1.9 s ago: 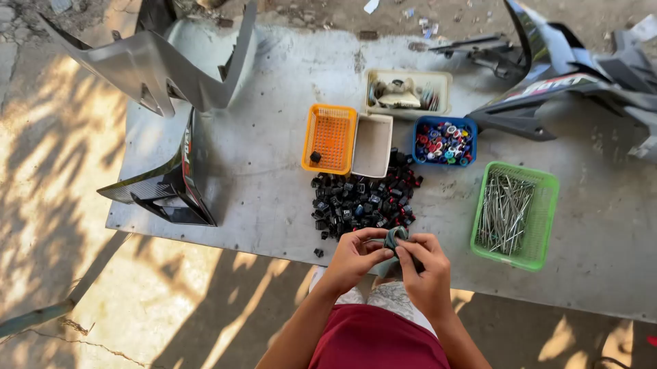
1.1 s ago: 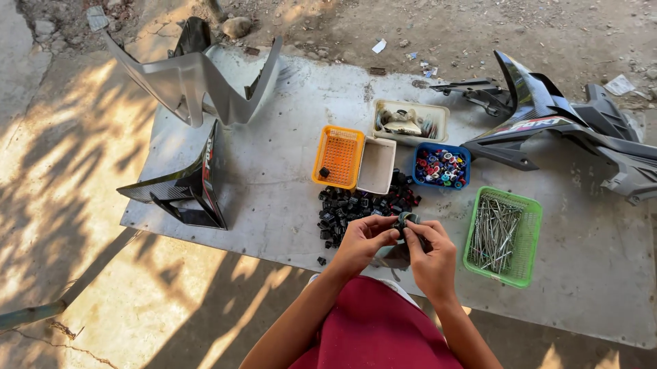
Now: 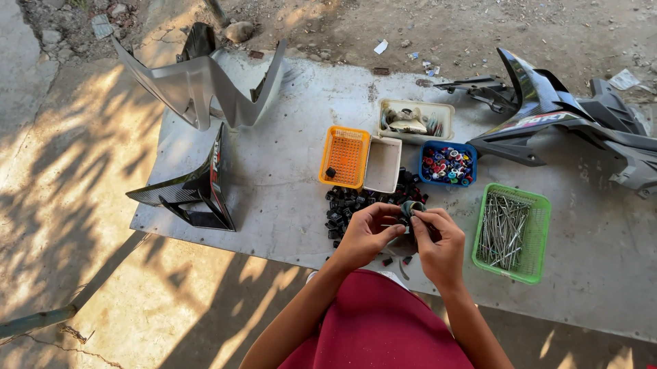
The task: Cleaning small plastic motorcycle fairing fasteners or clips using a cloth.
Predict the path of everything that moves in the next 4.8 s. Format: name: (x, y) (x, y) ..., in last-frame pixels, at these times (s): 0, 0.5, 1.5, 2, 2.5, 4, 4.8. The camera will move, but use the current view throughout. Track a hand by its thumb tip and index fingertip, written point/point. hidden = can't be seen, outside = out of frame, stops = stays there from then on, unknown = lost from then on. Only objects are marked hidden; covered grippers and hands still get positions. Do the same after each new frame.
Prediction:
blue-grey cloth: (408, 232) (404, 240) (411, 250) (414, 257) (435, 240) (403, 250) (371, 244)
small black plastic clip: (401, 220) (397, 223) (401, 233) (409, 235) (427, 244) (396, 235) (332, 173)
left hand: (403, 229)/(403, 211) (404, 235)/(400, 210) (409, 252)/(411, 214) (415, 252)/(421, 218) (429, 260)/(425, 222) (394, 229)/(404, 217) (334, 175)/(329, 173)
right hand: (413, 220)/(413, 215) (414, 221)/(414, 216) (413, 251)/(407, 243) (424, 236)/(422, 229) (451, 225)/(449, 219) (417, 234)/(412, 235) (389, 218)/(389, 217)

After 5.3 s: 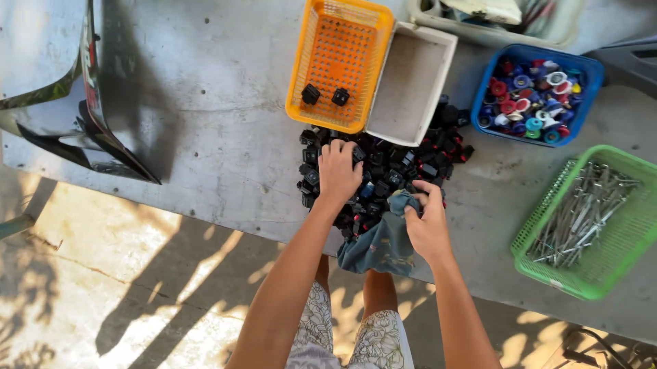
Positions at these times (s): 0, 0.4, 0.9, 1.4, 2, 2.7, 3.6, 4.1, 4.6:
blue-grey cloth: (382, 242) (406, 297) outside outside outside outside outside hidden outside
small black plastic clip: (356, 154) (399, 234) outside outside outside outside outside hidden outside
left hand: (364, 167)/(356, 149) (390, 242)/(399, 221) outside outside outside outside outside unknown
right hand: (411, 210)/(414, 190) (427, 273)/(432, 262) outside outside outside outside outside unknown

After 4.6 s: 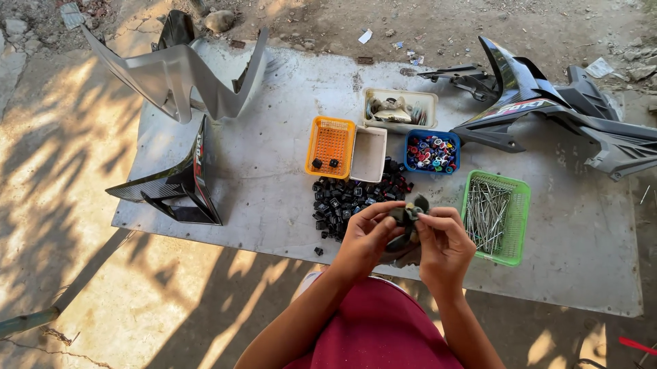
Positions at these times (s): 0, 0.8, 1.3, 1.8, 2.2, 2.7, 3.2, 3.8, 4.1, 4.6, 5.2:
blue-grey cloth: (407, 234) (401, 245) (403, 250) (408, 245) (406, 212) (396, 231) (367, 215) (370, 206) (360, 215) (361, 211) (380, 203)
small black plastic clip: (399, 216) (406, 216) (402, 225) (412, 221) (393, 208) (389, 215) (359, 221) (314, 181) (319, 154) (319, 145) (319, 145)
small black plastic clip: hidden hidden hidden hidden hidden hidden hidden hidden hidden (349, 181) (374, 200)
left hand: (393, 220)/(402, 204) (406, 225)/(406, 212) (407, 239)/(391, 193) (406, 229)/(412, 204) (385, 201)/(403, 200) (375, 203)/(392, 205) (349, 213)/(369, 216) (321, 176)/(318, 179) (324, 156)/(312, 153) (350, 186)/(347, 175) (377, 205)/(378, 196)
right hand: (421, 220)/(421, 218) (415, 220)/(414, 212) (417, 216)/(411, 211) (423, 209)/(420, 202) (397, 220)/(400, 212) (412, 210)/(412, 203) (373, 226)/(368, 218) (396, 185)/(390, 187) (381, 196)/(375, 194) (392, 210)/(390, 198) (387, 201)/(386, 194)

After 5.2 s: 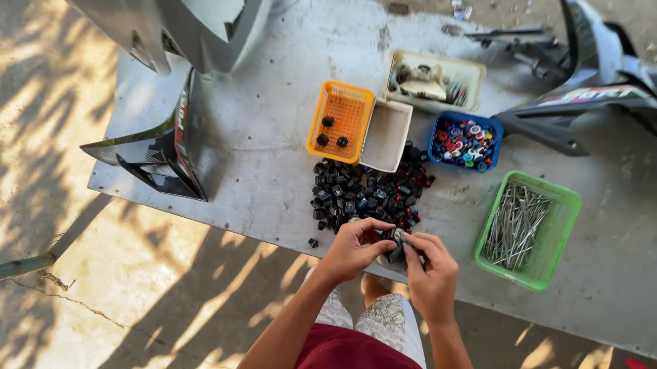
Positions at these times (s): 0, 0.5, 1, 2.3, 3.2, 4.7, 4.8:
blue-grey cloth: (395, 246) (418, 319) (430, 341) (420, 326) (439, 327) (379, 270) (367, 253)
small black plastic clip: (388, 236) (421, 265) (425, 258) (404, 245) (413, 265) (347, 233) (341, 229)
left hand: (392, 245)/(395, 230) (426, 304)/(430, 282) (435, 309)/(440, 284) (393, 256)/(419, 262) (395, 254)/(411, 291) (349, 230)/(356, 224) (355, 228)/(364, 221)
right hand: (406, 245)/(406, 235) (437, 290)/(434, 279) (462, 312)/(460, 298) (430, 311)/(434, 302) (456, 318)/(462, 313) (374, 238)/(373, 230) (379, 234)/(380, 231)

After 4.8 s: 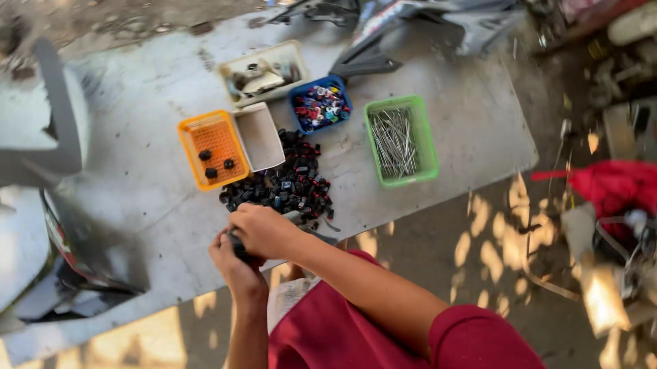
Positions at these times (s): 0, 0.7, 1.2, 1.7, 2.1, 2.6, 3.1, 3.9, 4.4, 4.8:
blue-grey cloth: (246, 248) (227, 185) (236, 184) (268, 198) (289, 218) (271, 198) (290, 203) (305, 263) (347, 238) (370, 241)
small black plastic clip: (235, 242) (267, 206) (209, 162) (216, 167) stops
small black plastic clip: hidden hidden hidden hidden hidden (245, 179) (294, 203) (284, 257) (332, 238) (350, 239)
left hand: (226, 235)/(235, 225) (235, 192)/(249, 188) (204, 153)/(186, 151) (241, 187)/(235, 182) (245, 184)/(240, 180) (251, 177)/(240, 177) (300, 213)/(291, 193) (296, 269)/(288, 241) (334, 245)/(329, 224) (355, 250)/(354, 230)
right hand: (247, 228)/(247, 224) (249, 192)/(244, 187) (249, 146)/(248, 144) (291, 180)/(290, 179) (312, 196)/(313, 190) (280, 186)/(279, 180) (304, 197)/(302, 190) (310, 245)/(307, 233) (353, 233)/(346, 224) (369, 232)/(362, 224)

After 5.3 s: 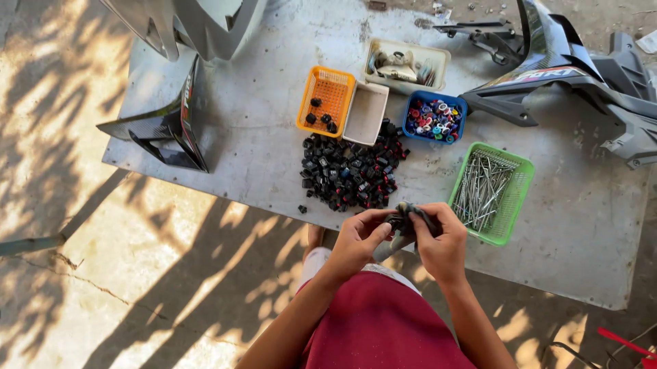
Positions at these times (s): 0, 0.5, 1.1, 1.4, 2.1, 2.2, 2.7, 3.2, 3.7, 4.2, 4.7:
blue-grey cloth: (410, 223) (346, 213) (337, 215) (372, 206) (422, 171) (410, 163) (379, 143) (343, 145) (361, 173) (364, 159) (374, 192)
small black plastic clip: (395, 220) (356, 210) (349, 208) (369, 197) (393, 178) (388, 181) (366, 164) (317, 105) (339, 91) stops
small black plastic clip: hidden hidden hidden hidden hidden hidden hidden hidden hidden (357, 167) (365, 184)
left hand: (388, 227)/(396, 213) (337, 214)/(342, 200) (331, 219)/(333, 179) (359, 203)/(359, 160) (402, 169)/(396, 138) (398, 169)/(393, 137) (361, 141)/(346, 122) (316, 82)/(309, 86) (332, 148)/(336, 139) (365, 177)/(369, 174) (356, 168)/(369, 187)
right hand: (413, 215)/(416, 212) (352, 204)/(349, 201) (338, 209)/(339, 202) (382, 195)/(381, 192) (423, 156)/(423, 153) (408, 161)/(409, 155) (381, 136)/(381, 134) (353, 133)/(355, 137) (371, 182)/(378, 185) (374, 163)/(375, 158) (375, 184)/(375, 180)

